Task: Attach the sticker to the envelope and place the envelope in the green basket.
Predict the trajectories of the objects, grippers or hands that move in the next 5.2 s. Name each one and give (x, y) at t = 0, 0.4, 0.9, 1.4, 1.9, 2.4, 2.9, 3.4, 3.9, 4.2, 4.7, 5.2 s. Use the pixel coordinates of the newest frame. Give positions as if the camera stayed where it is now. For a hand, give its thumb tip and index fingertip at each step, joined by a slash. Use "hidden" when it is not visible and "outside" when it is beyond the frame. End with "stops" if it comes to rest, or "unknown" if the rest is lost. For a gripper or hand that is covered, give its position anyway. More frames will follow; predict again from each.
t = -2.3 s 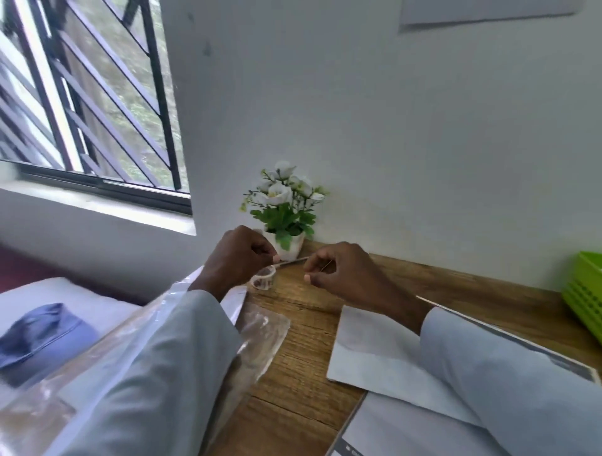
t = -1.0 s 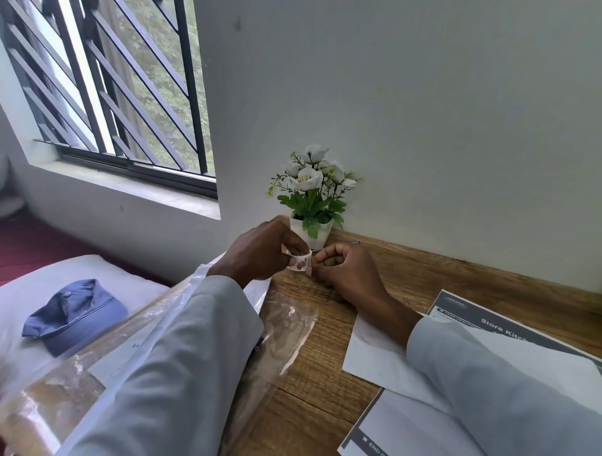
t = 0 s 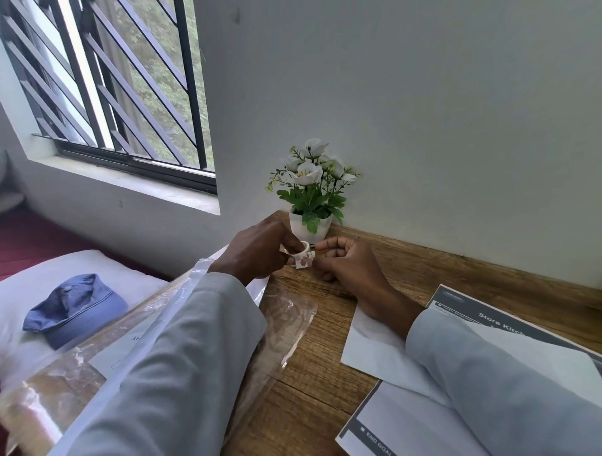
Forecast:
small red and white sticker: (305, 260) (325, 242) (480, 289) (590, 335) (588, 365) (575, 366) (570, 364) (576, 369) (572, 370) (574, 370) (575, 372) (567, 369)
left hand: (296, 259)/(309, 247) (298, 259)/(304, 248) (490, 300)/(475, 301) (563, 336)/(559, 322) (575, 399)/(576, 359) (571, 395)/(574, 363) (573, 392)/(573, 361) (569, 391)/(574, 361) (567, 388)/(573, 361) (567, 391)/(576, 366) (566, 390)/(559, 343) (580, 399)/(551, 342)
right hand: (309, 263)/(315, 251) (332, 245)/(329, 240) (507, 305)/(489, 296) outside outside (598, 372)/outside (575, 369)/(594, 384) (578, 368)/(572, 344) outside/(567, 363) outside/(565, 371) outside/(570, 364) outside/(557, 363)

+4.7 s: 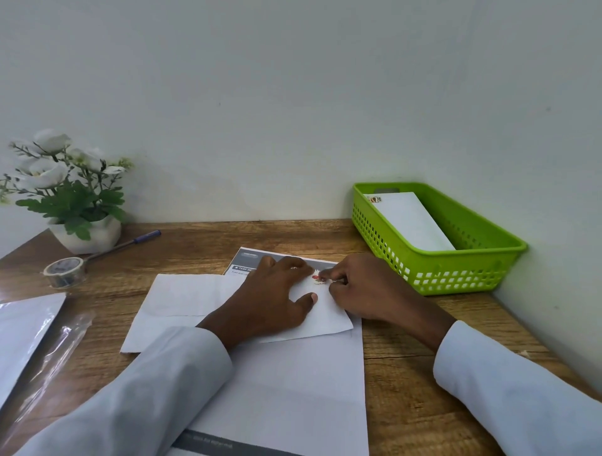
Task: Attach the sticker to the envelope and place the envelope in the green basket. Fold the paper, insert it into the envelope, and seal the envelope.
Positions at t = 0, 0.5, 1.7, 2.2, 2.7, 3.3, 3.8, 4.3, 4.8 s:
small red and white sticker: (320, 278) (315, 279) (296, 85) (375, 98) (378, 176) (376, 185) (375, 193) stops
white envelope: (239, 310) (239, 310) (325, 192) (422, 165) (421, 213) (419, 225) (409, 217) stops
printed sheet of paper: (280, 369) (280, 369) (280, 369) (280, 369) (280, 369) (280, 369) (280, 369) (268, 364) (246, 327)
left hand: (314, 293)/(312, 262) (315, 294)/(308, 264) (284, 139)/(287, 144) (377, 142)/(377, 146) (377, 200)/(372, 192) (390, 205)/(386, 200) (331, 231)/(321, 233) (248, 308)/(219, 280) (206, 274)/(170, 240)
right hand: (336, 282)/(315, 274) (334, 283)/(307, 277) (353, 179)/(350, 176) (443, 150)/(445, 159) (450, 199)/(455, 195) (442, 201)/(449, 195) (362, 226)/(376, 231) (318, 315)/(343, 293) (309, 266)/(310, 247)

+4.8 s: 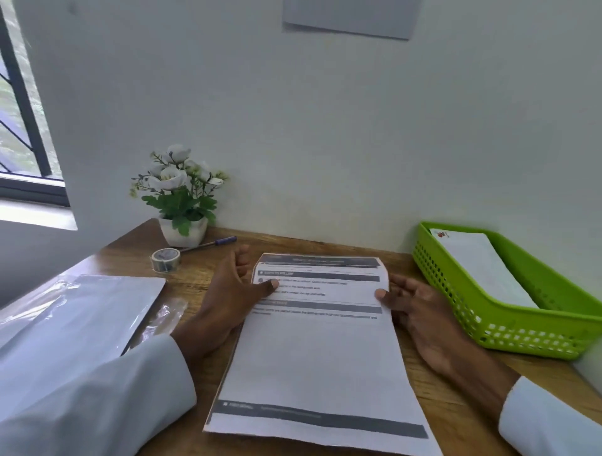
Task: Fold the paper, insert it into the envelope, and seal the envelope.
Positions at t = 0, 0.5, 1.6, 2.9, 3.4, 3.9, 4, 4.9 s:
printed sheet of paper: (320, 338) (315, 319) (323, 323) (339, 379) (341, 374) (309, 329) (308, 317) (333, 296)
left hand: (280, 283)/(251, 247) (275, 277)/(264, 251) (265, 265)/(278, 270) (313, 303)/(315, 297) (299, 288)/(314, 288) (263, 259)/(276, 253) (256, 255)/(268, 247) (266, 282)/(285, 276)
right hand: (375, 294)/(375, 275) (366, 292)/(358, 280) (377, 302)/(381, 298) (330, 299)/(331, 316) (334, 307)/(339, 313) (368, 282)/(373, 288) (363, 297)/(358, 294) (384, 286)/(378, 281)

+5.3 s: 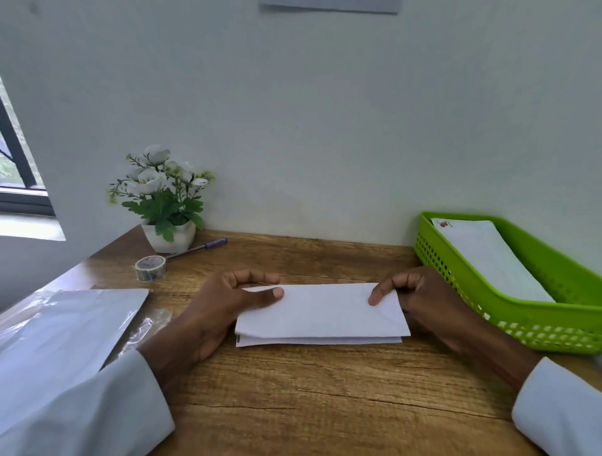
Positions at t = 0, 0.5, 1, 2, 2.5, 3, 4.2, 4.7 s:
printed sheet of paper: (323, 313) (324, 322) (342, 348) (322, 304) (325, 337) (307, 353) (317, 335) (317, 335)
white envelope: (68, 346) (68, 346) (68, 346) (68, 346) (68, 346) (68, 346) (96, 370) (141, 303)
left hand: (285, 298)/(282, 285) (296, 305)/(296, 291) (318, 311)/(319, 311) (268, 275)/(273, 277) (312, 334)/(320, 298) (307, 331)/(287, 271) (43, 300)/(46, 263) (129, 234)/(146, 201)
right hand: (381, 300)/(371, 306) (344, 293)/(341, 289) (320, 311)/(323, 314) (374, 280)/(378, 280) (338, 322)/(331, 296) (244, 361)/(259, 286) (110, 299)/(132, 268) (202, 239)/(211, 222)

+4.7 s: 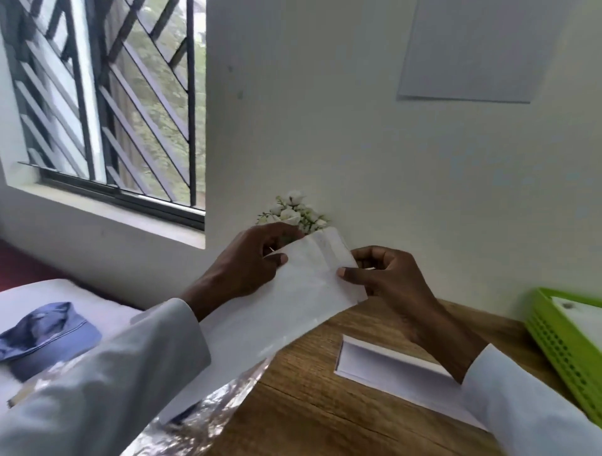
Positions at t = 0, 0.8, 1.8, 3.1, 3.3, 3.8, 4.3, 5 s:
printed sheet of paper: (409, 381) (409, 381) (409, 381) (409, 381) (409, 381) (411, 394) (503, 336) (508, 334)
white envelope: (268, 310) (409, 294) (402, 310) (382, 295) (371, 292) (370, 301) (353, 268) (340, 274)
left hand: (286, 257)/(303, 235) (449, 330)/(449, 247) (393, 330)/(397, 261) (365, 330)/(375, 253) (353, 328)/(363, 255) (347, 333)/(364, 265) (340, 298)/(341, 239) (317, 301)/(334, 244)
right hand: (338, 271)/(344, 259) (473, 296)/(458, 293) (474, 321)/(448, 296) (513, 281)/(480, 292) (458, 333)/(444, 334) (421, 396)/(414, 353) (501, 318)/(496, 310) (505, 316)/(496, 306)

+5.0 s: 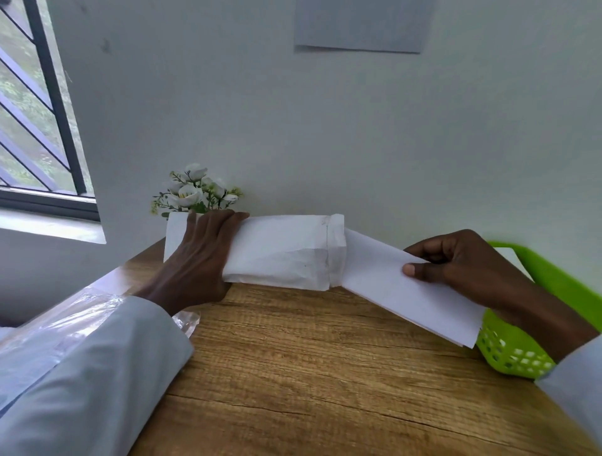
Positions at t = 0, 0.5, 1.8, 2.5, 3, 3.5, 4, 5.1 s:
printed sheet of paper: (409, 285) (421, 337) hidden hidden hidden hidden hidden hidden
white envelope: (259, 250) (304, 284) (315, 275) (323, 239) (365, 223) (356, 259) (349, 255) (349, 271)
left hand: (229, 284)/(240, 219) (264, 303)/(296, 239) (288, 309)/(300, 233) (323, 291)/(289, 212) (339, 279)/(299, 202) (326, 254)/(324, 244) (319, 248)/(330, 235) (338, 272)/(343, 264)
right hand: (403, 269)/(395, 261) (388, 297)/(376, 297) (397, 294)/(378, 301) (372, 257)/(380, 230) (393, 236)/(391, 220) (369, 261)/(368, 235) (380, 256)/(376, 240) (357, 275)/(353, 267)

